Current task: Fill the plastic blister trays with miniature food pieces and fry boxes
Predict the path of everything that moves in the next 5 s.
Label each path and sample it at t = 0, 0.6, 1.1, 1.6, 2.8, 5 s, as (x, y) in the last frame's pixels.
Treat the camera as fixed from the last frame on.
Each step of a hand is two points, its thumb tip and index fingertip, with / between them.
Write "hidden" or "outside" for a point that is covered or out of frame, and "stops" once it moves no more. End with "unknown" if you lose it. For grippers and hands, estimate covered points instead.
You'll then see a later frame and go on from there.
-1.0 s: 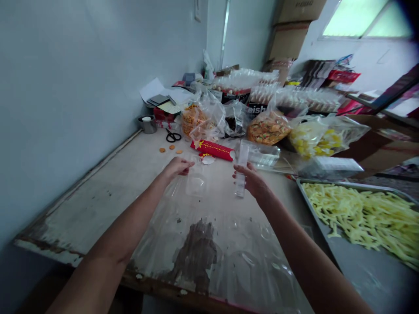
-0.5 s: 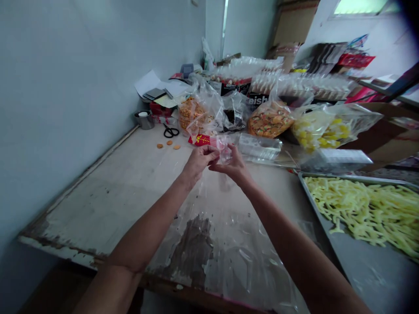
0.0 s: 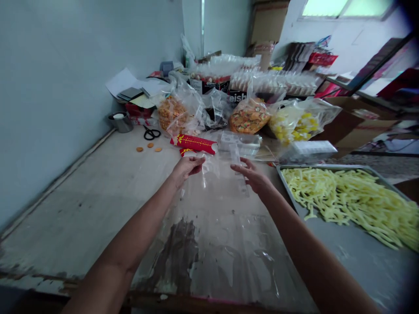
clear plastic blister tray stack: (237, 167) (234, 163) (259, 168) (280, 173) (261, 181) hidden
left hand: (208, 157)/(200, 161) (239, 159)/(230, 163) (244, 169)/(234, 159) (228, 202)/(230, 193) (221, 195)/(224, 183) (233, 144)/(231, 147)

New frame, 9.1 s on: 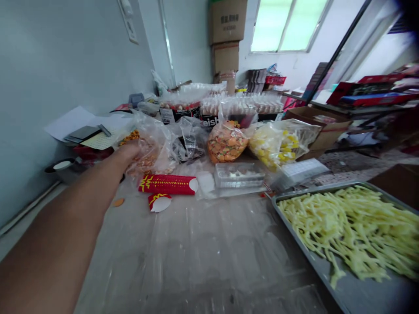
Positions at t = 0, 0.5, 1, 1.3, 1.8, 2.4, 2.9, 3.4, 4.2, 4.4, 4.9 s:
handful of small orange food pieces: hidden hidden hidden outside outside (226, 267) (238, 274) (234, 313) (186, 277) (185, 280) outside

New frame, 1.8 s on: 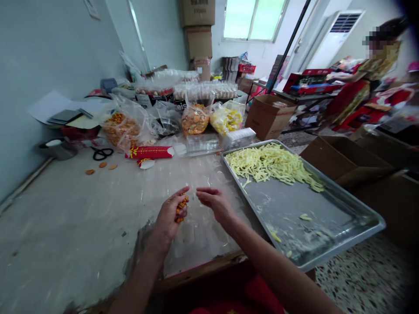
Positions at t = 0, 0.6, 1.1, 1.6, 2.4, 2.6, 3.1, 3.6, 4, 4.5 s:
handful of small orange food pieces: (181, 208) (186, 179) (190, 177) (187, 188) (165, 188) (165, 188) (137, 199) (136, 204) (138, 197) (144, 202)
small orange food piece: hidden hidden hidden hidden hidden hidden (185, 194) (188, 187) (190, 182) (193, 176)
left hand: (187, 197)/(189, 189) (191, 169)/(192, 168) (196, 166)/(195, 169) (197, 174)/(195, 181) (168, 180)/(176, 176) (169, 181)/(174, 179) (144, 186)/(146, 188) (144, 190)/(148, 187) (144, 183)/(145, 186) (145, 186)/(150, 188)
right hand: (200, 192)/(199, 188) (212, 167)/(210, 168) (198, 166)/(197, 166) (196, 179)/(197, 176) (193, 173)/(196, 173) (178, 174)/(179, 172) (186, 188)/(177, 190) (172, 174)/(174, 173) (172, 174)/(173, 175) (154, 183)/(153, 182)

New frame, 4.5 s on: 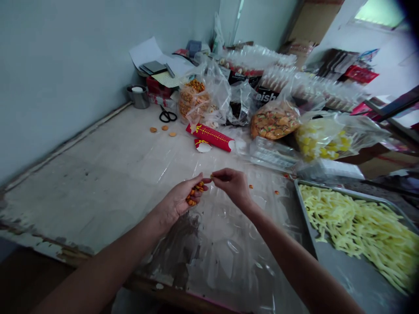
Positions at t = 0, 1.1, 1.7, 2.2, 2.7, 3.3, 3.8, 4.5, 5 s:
handful of small orange food pieces: (196, 193) (168, 190) (136, 173) (138, 184) (103, 171) (107, 167) (104, 164) (85, 158) (64, 171)
small orange food piece: (211, 178) (230, 173) stops
small orange food piece: hidden (186, 176) (200, 170) (209, 166) stops
small orange food piece: hidden hidden hidden (145, 174) (169, 166) stops
left hand: (204, 175)/(207, 181) (178, 171)/(176, 177) (142, 161)/(145, 157) (145, 171)/(145, 165) (108, 160)/(102, 155) (106, 156)/(101, 151) (96, 153)/(88, 153) (82, 145)/(84, 144) (66, 157)/(67, 158)
right hand: (213, 177)/(211, 174) (178, 176)/(174, 177) (178, 162)/(178, 163) (145, 173)/(143, 170) (153, 151)/(154, 152) (114, 159)/(123, 158) (114, 165)/(113, 163) (136, 147)/(134, 150) (137, 152)/(135, 153)

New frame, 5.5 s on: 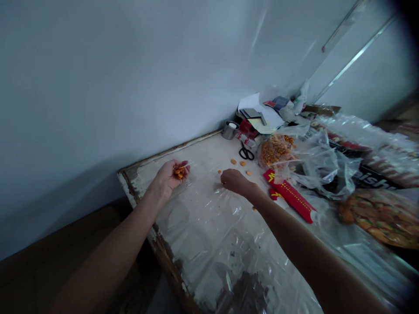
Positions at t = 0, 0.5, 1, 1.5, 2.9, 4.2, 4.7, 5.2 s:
handful of small orange food pieces: (180, 171) (178, 166) (180, 171) hidden (153, 177) (125, 177) (127, 176) (131, 182)
left hand: (182, 165)/(187, 160) (177, 160)/(183, 155) (177, 158)/(186, 157) unknown
right hand: (226, 183)/(224, 184) (202, 156)/(203, 156) (197, 155)/(200, 156) (195, 163)/(194, 160) (157, 178)/(153, 177) (156, 161)/(157, 160) (133, 172)/(128, 172) (169, 176)/(169, 176)

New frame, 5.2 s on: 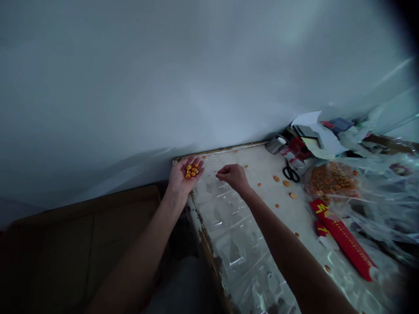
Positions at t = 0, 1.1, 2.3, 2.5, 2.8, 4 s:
handful of small orange food pieces: (191, 171) (220, 191) (214, 192) (228, 203) (231, 206) (269, 242)
left hand: (190, 161)/(193, 157) (224, 183)/(228, 179) (218, 184)/(224, 179) (238, 199)/(242, 188) (243, 201)/(242, 193) (277, 232)/(272, 234)
right hand: (219, 174)/(218, 174) (229, 189)/(226, 188) (227, 194)/(230, 193) (242, 205)/(238, 201) (262, 220)/(259, 216) (280, 248)/(278, 245)

